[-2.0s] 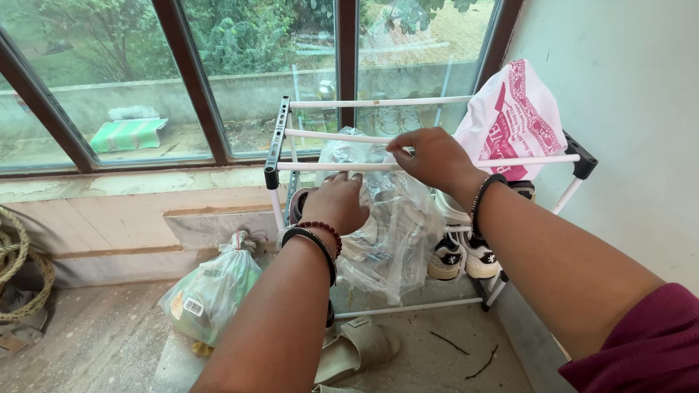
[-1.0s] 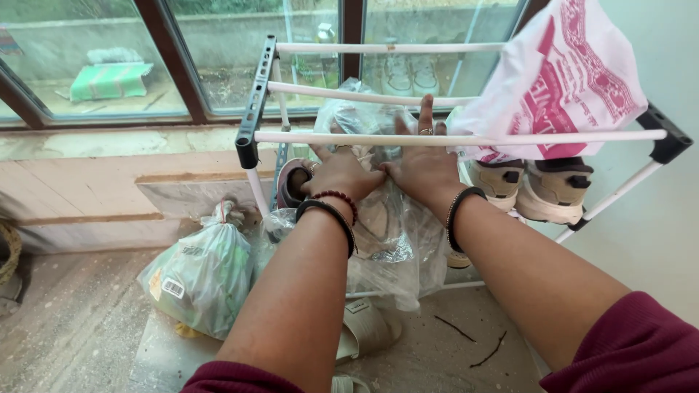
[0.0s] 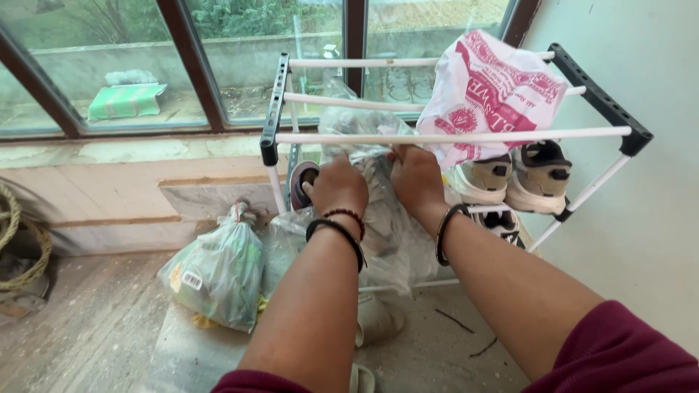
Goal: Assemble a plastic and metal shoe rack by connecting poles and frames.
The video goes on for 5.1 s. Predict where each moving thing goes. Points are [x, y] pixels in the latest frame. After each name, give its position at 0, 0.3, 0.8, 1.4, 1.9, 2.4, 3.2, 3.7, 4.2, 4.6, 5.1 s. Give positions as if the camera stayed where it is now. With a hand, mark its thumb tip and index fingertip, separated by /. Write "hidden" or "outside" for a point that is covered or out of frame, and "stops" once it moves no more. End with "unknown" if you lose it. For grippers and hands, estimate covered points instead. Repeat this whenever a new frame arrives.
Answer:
clear plastic bag of shoes: [379, 196] [374, 212] [374, 224] [372, 210] [376, 222] [379, 232] [334, 313] outside outside outside outside
left hand: [349, 167]/[350, 168] [331, 167]/[330, 156] [340, 156]/[336, 161] [381, 204]/[328, 191] [380, 207]/[310, 183] [373, 219]/[314, 190] [311, 293]/[276, 258] [325, 377]/[293, 337] [321, 385]/[300, 359] [318, 372]/[273, 366] outside/[309, 388]
right hand: [396, 157]/[390, 146] [381, 152]/[379, 155] [378, 167]/[378, 174] [394, 163]/[392, 163] [389, 186]/[416, 144] [394, 205]/[425, 168] [343, 290]/[347, 262] [347, 377]/[360, 333] [332, 392]/[342, 354] [331, 377]/[354, 337] [340, 377]/[347, 371]

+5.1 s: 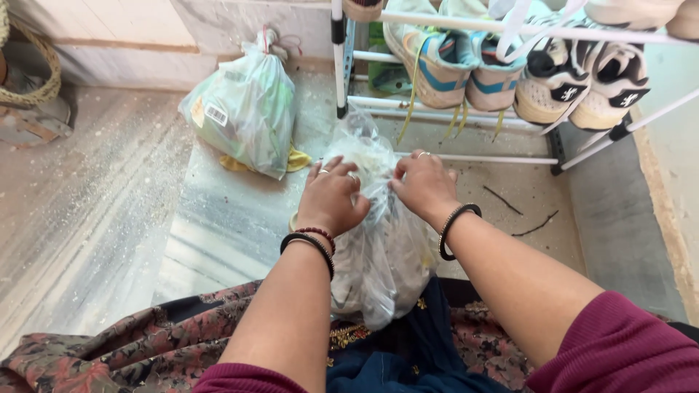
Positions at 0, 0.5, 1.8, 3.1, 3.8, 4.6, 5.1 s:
clear plastic bag of shoes: [374, 218] [371, 216] [245, 169] [212, 29] [210, 57] stops
beige slide sandal: [366, 235] [366, 235] [366, 235] [366, 235] [366, 235] [342, 242] [357, 254]
left hand: [362, 198]/[358, 191] [363, 194]/[305, 153] [200, 157]/[192, 144] [229, 23]/[207, 13] [272, 58]/[248, 38] [367, 215]/[354, 195] [394, 200]/[392, 197]
right hand: [390, 186]/[397, 183] [384, 203]/[420, 145] [267, 139]/[256, 134] [244, 45]/[264, 12] [283, 99]/[278, 84] [396, 190]/[379, 175] [391, 187]/[385, 184]

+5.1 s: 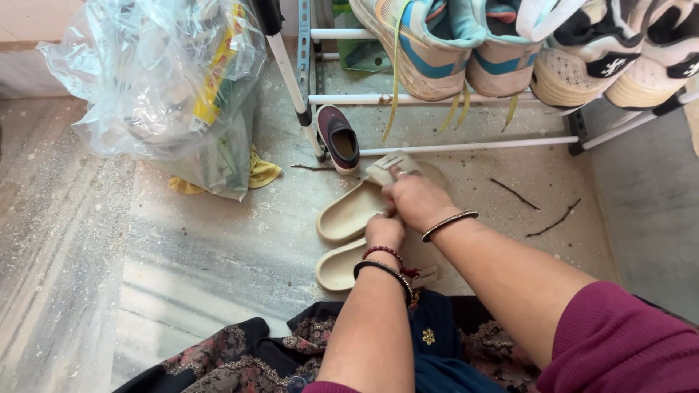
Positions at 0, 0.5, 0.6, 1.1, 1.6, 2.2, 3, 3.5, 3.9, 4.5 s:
beige slide sandal: [371, 199] [278, 216] [246, 216] [205, 222] [218, 235] stops
beige slide sandal: [366, 267] [284, 275] [240, 278] [136, 250] [105, 250] [83, 260] hidden hidden hidden hidden
left hand: [401, 213]/[397, 208] [294, 234]/[283, 236] [250, 236]/[238, 238] [159, 234]/[154, 225] [146, 229]/[155, 224] [174, 169]/[158, 157] unknown
right hand: [396, 203]/[387, 199] [305, 213]/[298, 217] [277, 218]/[267, 222] [214, 228]/[209, 228] [243, 215]/[238, 212] [416, 173]/[398, 161] unknown

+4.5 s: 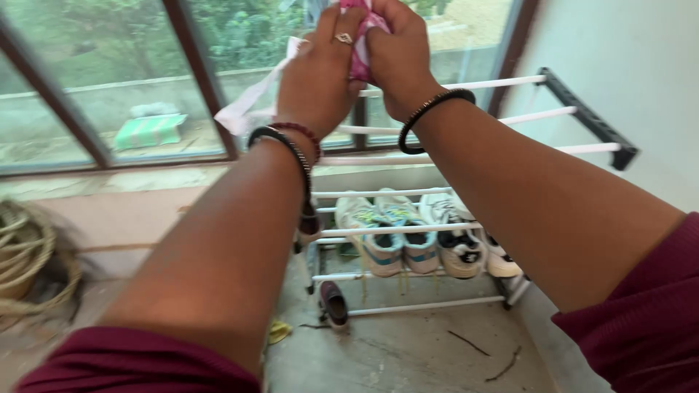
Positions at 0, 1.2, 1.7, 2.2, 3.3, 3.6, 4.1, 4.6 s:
white bag with pink print: [355, 46] [290, 283] stops
beige and white sneaker: [484, 194] [484, 194] [484, 194] [485, 153] [400, 242] [302, 252] [214, 291] [125, 320]
beige and white sneaker: [538, 203] [538, 203] [538, 203] [553, 162] [477, 258] [384, 272] [261, 300] [181, 300]
left hand: [360, 83]/[360, 10] [239, 128]/[198, 109] [533, 152]/[532, 142] [519, 192]/[515, 156] [420, 252]/[406, 218] [315, 264]/[303, 230] [193, 303]/[182, 283] [161, 332]/[150, 325]
right hand: [367, 31]/[351, 7] [310, 133]/[294, 116] [564, 128]/[555, 116] [547, 208]/[559, 161] [474, 242]/[481, 210] [367, 270]/[377, 232] [236, 301]/[243, 280] [175, 336]/[180, 331]

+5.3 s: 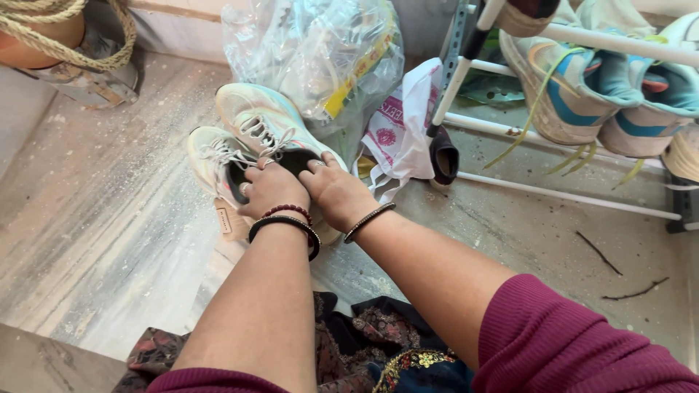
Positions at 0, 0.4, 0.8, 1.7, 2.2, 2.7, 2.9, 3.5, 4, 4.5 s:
beige and white sneaker: [227, 169] [225, 175] [254, 191] stops
beige and white sneaker: [273, 133] [268, 141] [320, 165] stops
blue-striped sneaker with neon laces: [555, 82] [555, 82] [555, 82] [555, 82] [575, 27] [575, 43] [589, 65] [556, 165] [326, 49] [233, 52]
blue-striped sneaker with neon laces: [636, 93] [636, 93] [636, 93] [636, 93] [692, 34] [674, 56] [697, 98] [693, 196] [386, 53] [295, 39]
left hand: [280, 170]/[266, 165] [294, 171]/[254, 161] [299, 133]/[238, 104] outside outside outside/[685, 77] outside outside/[653, 102] [326, 34]/outside [270, 86]/[270, 79]
right hand: [314, 192]/[306, 183] [321, 186]/[303, 169] [383, 138]/[356, 117] outside outside outside outside outside [410, 39]/[433, 21] [311, 69]/[316, 70]

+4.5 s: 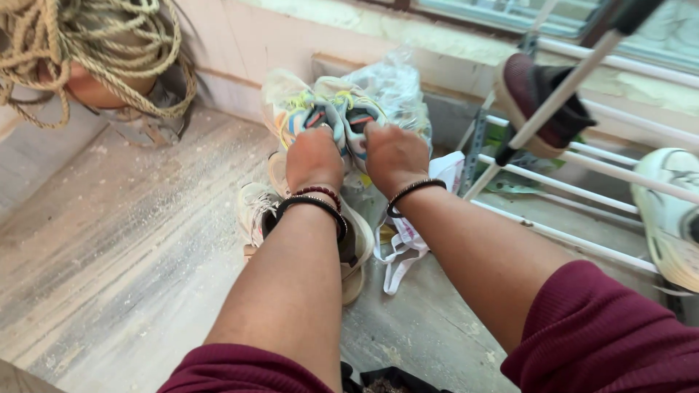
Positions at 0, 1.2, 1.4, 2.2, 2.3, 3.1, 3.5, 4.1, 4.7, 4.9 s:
blue-striped sneaker with neon laces: [304, 115] [305, 154] stops
blue-striped sneaker with neon laces: [355, 115] [389, 149] stops
white and black sneaker: [672, 213] [672, 213] [672, 213] outside outside [598, 264] [408, 183] [355, 62] [360, 69] [367, 86]
white and black sneaker: outside outside outside outside outside outside [472, 205] [418, 76] [418, 70] [424, 83]
left hand: [334, 148]/[333, 142] [570, 197]/[558, 183] outside outside outside outside [463, 180]/[444, 155] [383, 72]/[386, 71] [409, 99]/[415, 60] [473, 151]/[481, 128]
right hand: [369, 142]/[372, 143] [653, 225]/[636, 224] outside outside outside outside [523, 224]/[560, 206] [421, 85]/[427, 82] [450, 127]/[439, 94] [496, 178]/[482, 168]

